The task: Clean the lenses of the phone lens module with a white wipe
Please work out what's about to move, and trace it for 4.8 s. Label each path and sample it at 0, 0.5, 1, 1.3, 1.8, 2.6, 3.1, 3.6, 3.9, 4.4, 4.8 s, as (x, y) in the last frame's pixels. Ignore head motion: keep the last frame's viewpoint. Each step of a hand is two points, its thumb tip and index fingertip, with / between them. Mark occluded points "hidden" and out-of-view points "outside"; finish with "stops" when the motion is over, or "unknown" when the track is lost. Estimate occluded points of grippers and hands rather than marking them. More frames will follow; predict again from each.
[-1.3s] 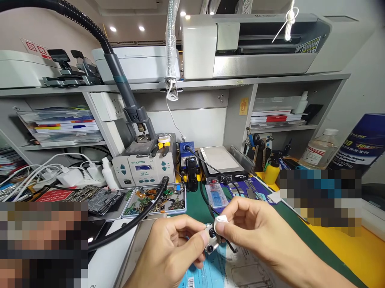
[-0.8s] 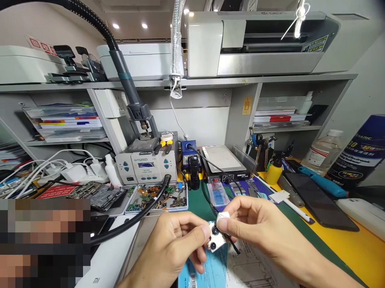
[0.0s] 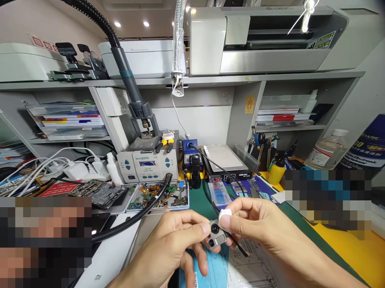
phone dual-lens camera module: (215, 235) (215, 229) (217, 221) (216, 218) (215, 220) (217, 225) (217, 227) (224, 241) (226, 250) (228, 273) outside
small white wipe: (224, 217) (226, 212) (228, 207) (228, 206) (228, 207) (228, 212) (225, 212) (226, 218) (227, 227) (224, 242) (224, 273)
left hand: (214, 222)/(215, 239) (213, 221)/(216, 241) (214, 232)/(214, 240) (219, 231)/(214, 239) (217, 231)/(215, 230) (214, 234)/(218, 236) (208, 235)/(219, 235) (214, 247)/(222, 246) (216, 261)/(222, 260) outside/(222, 285) outside
right hand: (220, 223)/(224, 225) (219, 217)/(225, 221) (223, 207)/(228, 215) (223, 203)/(227, 212) (224, 205)/(225, 212) (222, 216)/(232, 223) (219, 218)/(229, 220) (222, 223)/(227, 219) (225, 236)/(229, 229) (224, 257)/(227, 245) outside/(226, 272)

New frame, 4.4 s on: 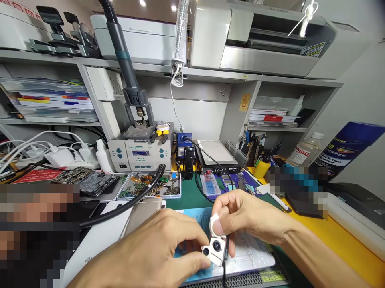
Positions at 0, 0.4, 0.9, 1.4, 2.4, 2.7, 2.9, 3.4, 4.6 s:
phone dual-lens camera module: (215, 249) (212, 280) (211, 276) (214, 264) (207, 215) (205, 210) (205, 209) (202, 204) (206, 208)
small white wipe: (214, 223) (213, 249) (209, 250) (214, 239) (217, 201) (216, 203) (215, 206) (212, 206) (220, 193)
left hand: (207, 263)/(210, 259) (196, 287)/(202, 279) (200, 286)/(203, 278) (200, 273)/(209, 268) (196, 222)/(205, 226) (195, 219)/(205, 222) (196, 216)/(206, 217) (193, 214)/(201, 211) (196, 218)/(205, 215)
right hand: (214, 235)/(217, 227) (214, 263)/(215, 248) (205, 262)/(214, 252) (213, 254)/(220, 239) (210, 204)/(220, 206) (211, 203)/(221, 208) (210, 204)/(223, 210) (205, 200)/(213, 218) (214, 188)/(226, 207)

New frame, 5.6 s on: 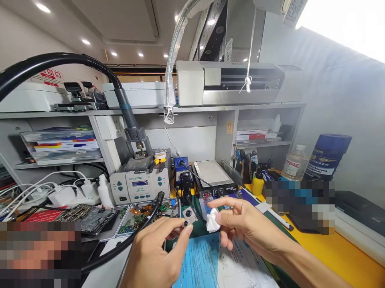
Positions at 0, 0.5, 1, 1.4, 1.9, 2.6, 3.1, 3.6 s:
phone dual-lens camera module: (189, 217) (187, 215) (190, 221) (193, 227) (197, 230) (199, 229) (200, 230) (197, 225)
small white wipe: (212, 221) (224, 201) (229, 210) (229, 210) (229, 210) (229, 210) (229, 210) hidden
metal tweezers: hidden hidden hidden hidden hidden (251, 213) (278, 213) (242, 174)
left hand: (187, 229)/(188, 228) (186, 230)/(187, 229) (189, 234)/(189, 233) (191, 240)/(193, 238) (194, 245)/(196, 242) (193, 242)/(197, 238) (192, 243)/(196, 237) (190, 237)/(195, 233)
right hand: (212, 215)/(207, 208) (222, 193)/(220, 192) (265, 206)/(264, 189) (257, 236)/(259, 237) (252, 237)/(253, 234) (254, 209)/(253, 200) (257, 187)/(251, 184) (228, 177)/(223, 182)

